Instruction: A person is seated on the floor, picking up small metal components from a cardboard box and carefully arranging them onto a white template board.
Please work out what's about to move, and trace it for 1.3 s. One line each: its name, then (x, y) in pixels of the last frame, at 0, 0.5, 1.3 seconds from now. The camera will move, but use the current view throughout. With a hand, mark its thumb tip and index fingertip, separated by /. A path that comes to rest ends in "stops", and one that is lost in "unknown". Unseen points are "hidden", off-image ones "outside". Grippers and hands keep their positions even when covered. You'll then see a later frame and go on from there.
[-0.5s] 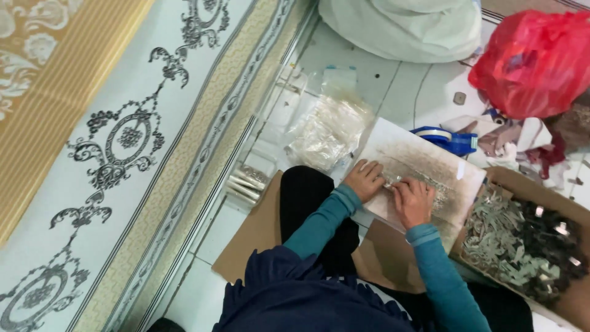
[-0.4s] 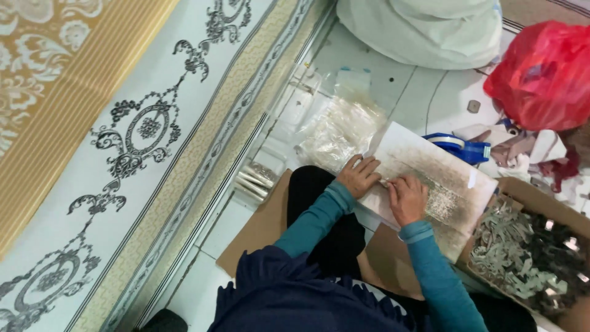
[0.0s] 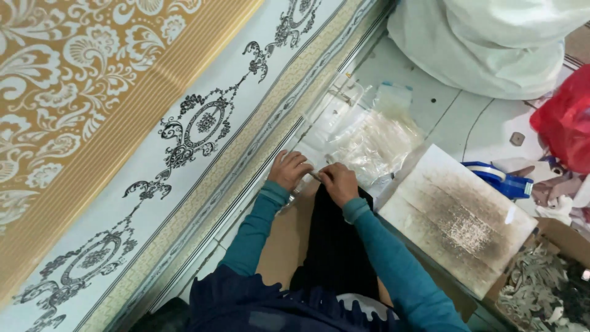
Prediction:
small clear plastic packet of metal parts: (313, 174) (298, 172) (301, 173)
left hand: (308, 169)/(309, 167) (291, 166)/(292, 167) (354, 178)/(363, 175)
right hand: (319, 172)/(322, 172) (304, 173)/(305, 171) (375, 181)/(373, 174)

